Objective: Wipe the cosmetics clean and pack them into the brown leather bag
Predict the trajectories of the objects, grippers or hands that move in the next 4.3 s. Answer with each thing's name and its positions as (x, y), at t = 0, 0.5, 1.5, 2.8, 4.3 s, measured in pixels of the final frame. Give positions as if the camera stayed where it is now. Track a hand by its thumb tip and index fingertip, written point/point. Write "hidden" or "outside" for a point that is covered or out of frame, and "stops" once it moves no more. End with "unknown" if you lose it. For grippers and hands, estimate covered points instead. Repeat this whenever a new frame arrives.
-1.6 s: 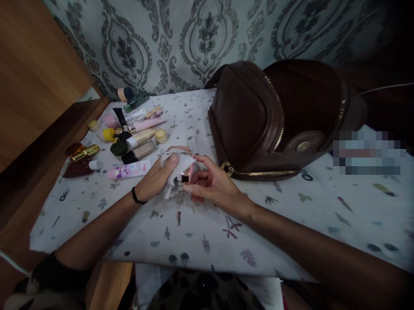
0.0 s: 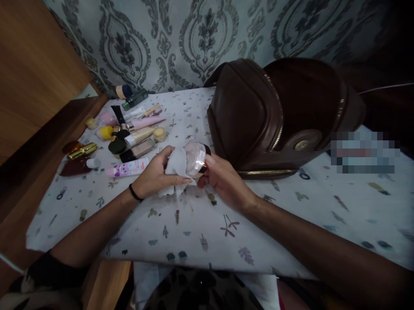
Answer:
white wipe: (176, 164) (169, 160) (190, 170) (180, 167) (177, 164)
round powder jar with rose-gold lid: (196, 159) (194, 162) (196, 160) (194, 158) (188, 172)
left hand: (194, 180)/(180, 161) (181, 160)/(177, 161) (188, 174)/(202, 152) (191, 175)/(188, 152) (181, 151)/(193, 174)
right hand: (203, 155)/(189, 157) (206, 148)/(189, 159) (199, 156)/(194, 156) (189, 172)/(197, 144) (180, 190)/(189, 156)

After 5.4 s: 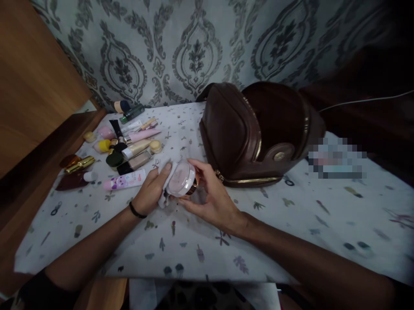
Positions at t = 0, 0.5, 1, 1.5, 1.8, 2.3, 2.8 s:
white wipe: (167, 183) (191, 161) (197, 179) (200, 178) stops
round powder jar with rose-gold lid: (182, 179) (187, 186) (298, 76) (252, 107) (248, 110) stops
left hand: (173, 163)/(174, 186) (171, 170)/(172, 166) (178, 186)/(176, 175) (177, 186)/(176, 174) (175, 187)/(175, 174) (173, 187)/(174, 174) (177, 187)/(176, 175)
right hand: (176, 200)/(184, 161) (176, 209)/(186, 163) (282, 112)/(292, 44) (270, 129)/(254, 110) (261, 119)/(253, 115) (262, 118)/(256, 118) (262, 117)/(253, 118)

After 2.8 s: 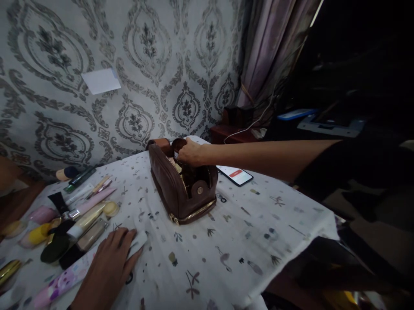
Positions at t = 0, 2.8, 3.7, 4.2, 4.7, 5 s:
round powder jar with rose-gold lid: (177, 156) hidden (187, 165) stops
right hand: (187, 161)/(184, 162) (188, 159)/(187, 163) outside unknown

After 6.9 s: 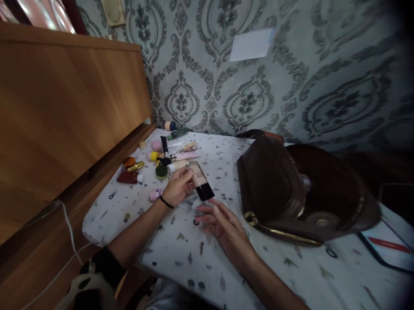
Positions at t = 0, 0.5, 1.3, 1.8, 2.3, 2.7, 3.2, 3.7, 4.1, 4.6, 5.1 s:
white wipe: (197, 205) (197, 205) (197, 205) (197, 205) (197, 205) (197, 205) (197, 205) (210, 191) (209, 177) (240, 206) (220, 198)
foundation bottle with black cap: (200, 181) (208, 198) (195, 219) (194, 228) (197, 223) (199, 224) (199, 224) (199, 223) (209, 219) (233, 200) (226, 200)
dark red bottle with white cap: (129, 177) (129, 177) (153, 177) (204, 195) (205, 206) (207, 210) (209, 209) (213, 211) stops
left hand: (195, 170)/(198, 168) (152, 167)/(154, 165) (157, 185)/(153, 177) (199, 205)/(199, 196) (198, 213)/(202, 202) (196, 204)/(203, 200) (198, 212)/(201, 197) (194, 190)/(194, 188) (194, 159)/(188, 163) (224, 196)/(221, 192) (212, 182)/(203, 192)
right hand: (213, 205)/(207, 199) (219, 203)/(211, 205) (207, 219)/(201, 216) (207, 223)/(200, 222) (210, 231)/(210, 218) (211, 231)/(214, 222) (210, 232)/(214, 221) (209, 233)/(205, 221) (214, 222)/(216, 217) (231, 208)/(229, 196) (233, 205)/(231, 193)

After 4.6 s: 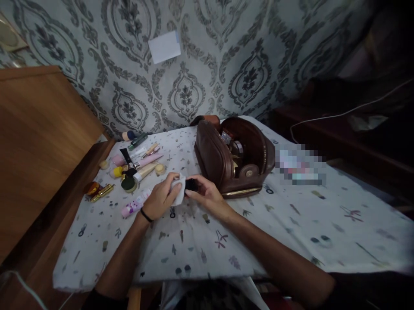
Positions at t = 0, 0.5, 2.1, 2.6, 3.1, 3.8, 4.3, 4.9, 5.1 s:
white wipe: (179, 189) (165, 190) (182, 187) (181, 188) (179, 190) (177, 190) (180, 192) (185, 188) (193, 192)
foundation bottle with black cap: (188, 185) (182, 187) (192, 199) (191, 201) (194, 197) (192, 201) (194, 196) (196, 190) (199, 187)
left hand: (181, 184)/(180, 182) (168, 176)/(166, 188) (182, 171)/(180, 181) unknown
right hand: (185, 193)/(185, 183) (186, 190)/(186, 179) (188, 183)/(186, 190) (183, 201)/(186, 202) (188, 185)/(185, 190) (185, 190)/(182, 189) (188, 183)/(187, 190) (192, 178)/(189, 178) (195, 175)/(191, 177)

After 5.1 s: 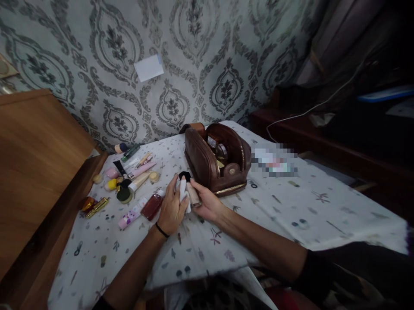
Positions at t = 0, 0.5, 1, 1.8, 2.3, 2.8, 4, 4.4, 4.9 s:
white wipe: (184, 193) (185, 205) (183, 203) (182, 210) (168, 204) (184, 215) (177, 212) (182, 210) (171, 218)
foundation bottle with black cap: (191, 189) (188, 189) (181, 191) (178, 191) (176, 203) (179, 194) (175, 197) (175, 194) (177, 199)
left hand: (187, 197)/(183, 177) (187, 205)/(185, 190) (183, 199)/(184, 192) (184, 207)/(185, 199) (170, 196)/(170, 190) (184, 217)/(188, 208) (176, 209)/(181, 199) (180, 201)/(183, 196) (170, 206)/(172, 213)
right hand: (186, 179)/(182, 181) (185, 178)/(178, 184) (180, 189)/(180, 186) (181, 188)/(180, 190) (175, 198)/(173, 195) (178, 193)/(181, 189) (176, 196)/(174, 194) (179, 190)/(176, 187) (177, 191)/(176, 193)

